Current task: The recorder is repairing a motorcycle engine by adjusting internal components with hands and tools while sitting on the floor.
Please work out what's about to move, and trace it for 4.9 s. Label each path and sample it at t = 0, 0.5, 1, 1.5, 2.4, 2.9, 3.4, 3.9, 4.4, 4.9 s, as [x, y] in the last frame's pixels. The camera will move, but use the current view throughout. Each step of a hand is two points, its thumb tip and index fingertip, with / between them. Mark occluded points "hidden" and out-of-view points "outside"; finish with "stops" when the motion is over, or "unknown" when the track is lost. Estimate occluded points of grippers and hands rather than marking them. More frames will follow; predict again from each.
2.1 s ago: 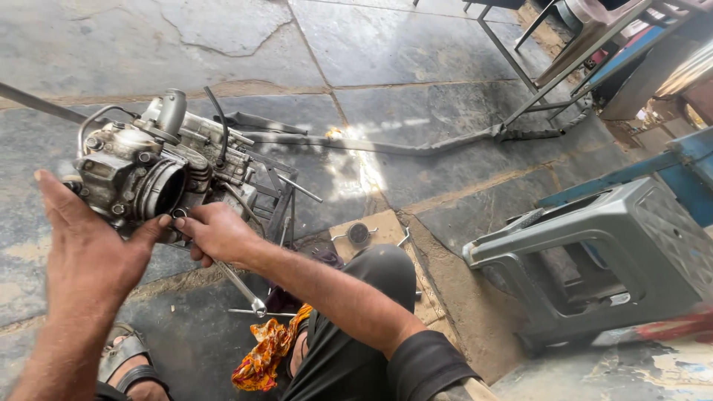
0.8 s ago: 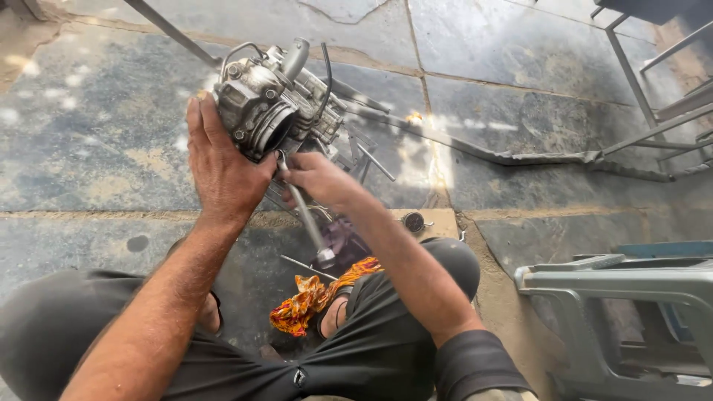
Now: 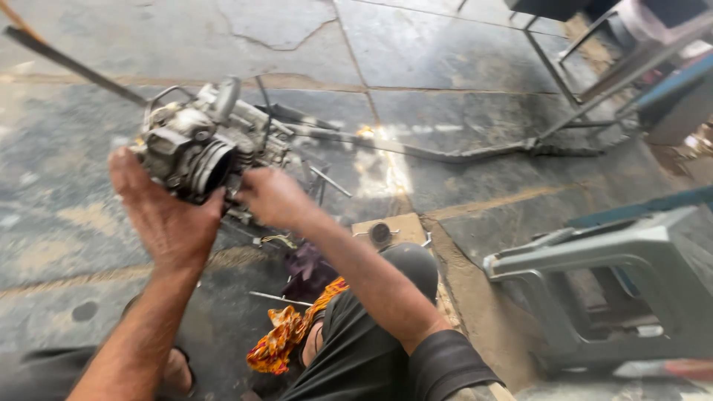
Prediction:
silver ring spanner: [273, 206] [278, 202] [263, 240] [294, 178] [268, 227] [278, 202] [277, 219] [275, 184] [275, 225] [271, 220]
left hand: [218, 186]/[124, 157] [219, 186]/[128, 151] [222, 186]/[133, 153] [224, 179]/[135, 135] [208, 189]/[129, 154] [213, 188]/[132, 153] [215, 190]/[123, 152] [213, 188]/[127, 152] [215, 194]/[132, 156] [208, 186]/[133, 152]
right hand: [237, 196]/[246, 193] [257, 200]/[251, 194] [238, 215]/[238, 219] [259, 181]/[271, 180] [239, 203]/[241, 212] [247, 198]/[253, 196] [242, 204]/[244, 211] [246, 191]/[255, 194] [239, 207]/[245, 214] [245, 206]/[253, 207]

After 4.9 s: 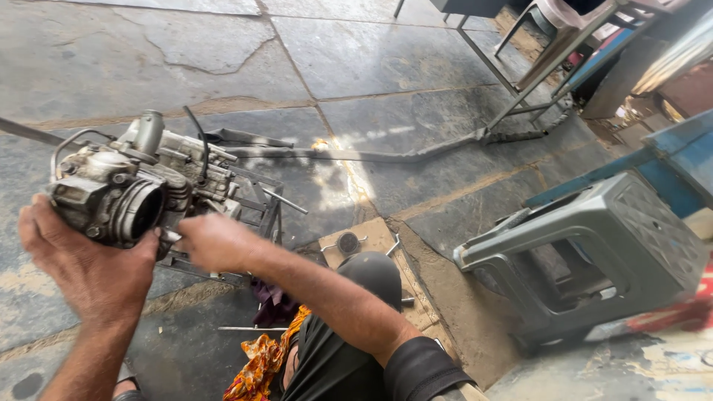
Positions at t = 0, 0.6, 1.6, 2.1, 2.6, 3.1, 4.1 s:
silver ring spanner: [217, 256] [223, 237] [228, 216] [223, 252] [233, 195] [228, 206] [236, 223]
right hand: [186, 246]/[196, 245] [190, 244]/[190, 239] [198, 226]/[195, 229] [187, 239]/[196, 243] [185, 223]/[196, 216] [186, 220]/[190, 214] [178, 233]/[181, 233]

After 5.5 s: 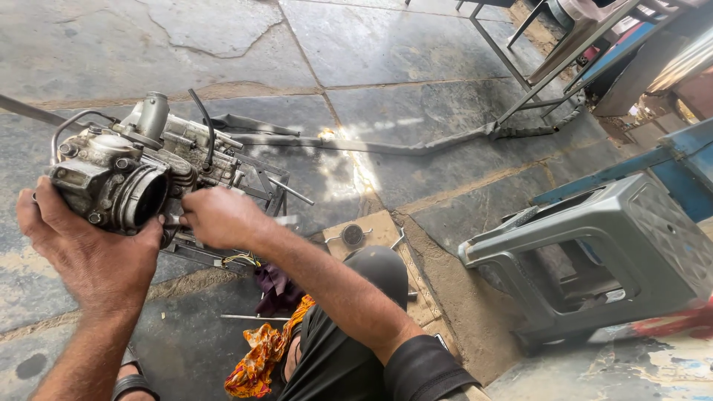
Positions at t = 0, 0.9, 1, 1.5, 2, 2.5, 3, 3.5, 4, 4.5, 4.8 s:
silver ring spanner: [228, 222] [232, 201] [232, 198] [235, 214] [223, 250] [226, 201] [230, 208] [225, 248] [231, 220] [231, 213] [259, 197]
left hand: [145, 217]/[47, 188] [148, 220]/[49, 190] [147, 221]/[49, 189] [153, 217]/[49, 187] [152, 217]/[48, 188] [150, 216]/[46, 188] [153, 216]/[47, 186] [151, 216]/[45, 188] [149, 216]/[45, 187] [157, 206]/[43, 178] [139, 218]/[33, 172]
right hand: [183, 220]/[194, 222] [181, 216]/[194, 209] [181, 216]/[196, 209] [176, 218]/[197, 226] [176, 229]/[194, 229] [165, 214]/[189, 208] [164, 219]/[193, 223] [183, 237]/[193, 230] [167, 232]/[189, 231] [191, 221]/[198, 202] [208, 202]/[204, 195]

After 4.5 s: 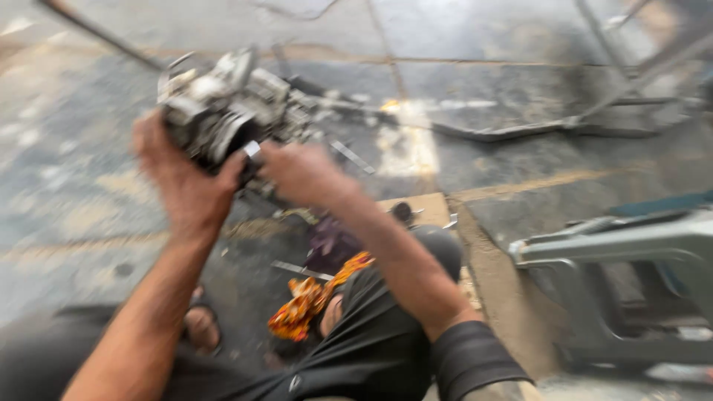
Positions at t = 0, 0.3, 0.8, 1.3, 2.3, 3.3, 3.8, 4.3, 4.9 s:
silver ring spanner: [303, 173] [331, 161] [313, 158] [294, 191] [305, 196] [298, 199] [321, 171] [306, 169] [295, 215]
left hand: [241, 157]/[156, 117] [224, 166]/[150, 111] [241, 168]/[158, 116] [235, 168]/[149, 111] [237, 166]/[153, 116] [226, 152]/[162, 117] stops
right hand: [267, 175]/[275, 158] [285, 159]/[281, 153] [264, 163]/[270, 163] [261, 178]/[259, 177] [278, 186]/[270, 182] [271, 184]/[277, 183] [281, 169]/[286, 164] [271, 169]/[276, 166] [260, 189]/[260, 195]

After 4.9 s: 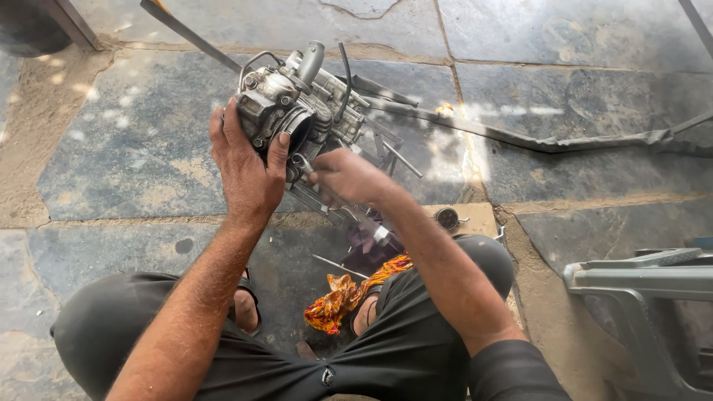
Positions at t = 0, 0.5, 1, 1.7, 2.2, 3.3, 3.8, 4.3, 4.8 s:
silver ring spanner: [343, 204] [363, 163] [333, 211] [348, 164] [361, 176] [354, 176] [359, 146] [365, 167] [355, 166]
right hand: [312, 176]/[311, 182] [316, 161]/[324, 160] [302, 174]/[306, 180] [306, 160]/[325, 160] [327, 159]/[329, 156] [319, 158]/[322, 169] [315, 153]/[321, 155] [329, 152]/[334, 158] [312, 161]/[324, 154]

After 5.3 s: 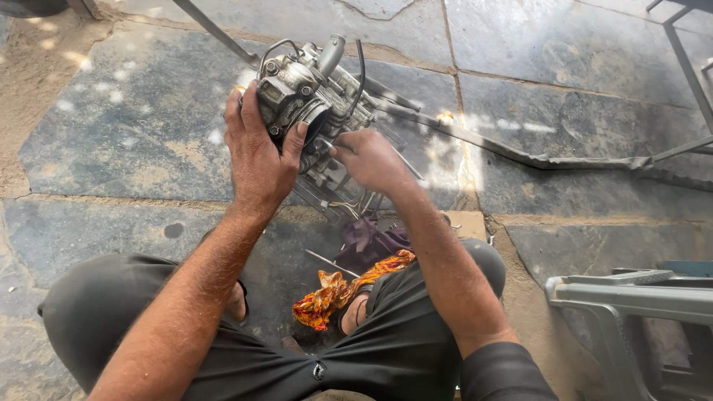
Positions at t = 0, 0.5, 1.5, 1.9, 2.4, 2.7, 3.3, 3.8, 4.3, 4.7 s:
silver ring spanner: [373, 165] [362, 160] [363, 153] [353, 181] [351, 173] [358, 175] [348, 183] [361, 170] [361, 164] [338, 195]
right hand: [332, 151]/[337, 150] [313, 154]/[335, 152] [310, 157]/[323, 158] [311, 156]/[315, 156] [316, 154]/[315, 142] [311, 160]/[309, 154] [315, 166]/[313, 148] [320, 169]/[311, 154] [314, 160]/[316, 157] [312, 163]/[315, 162]

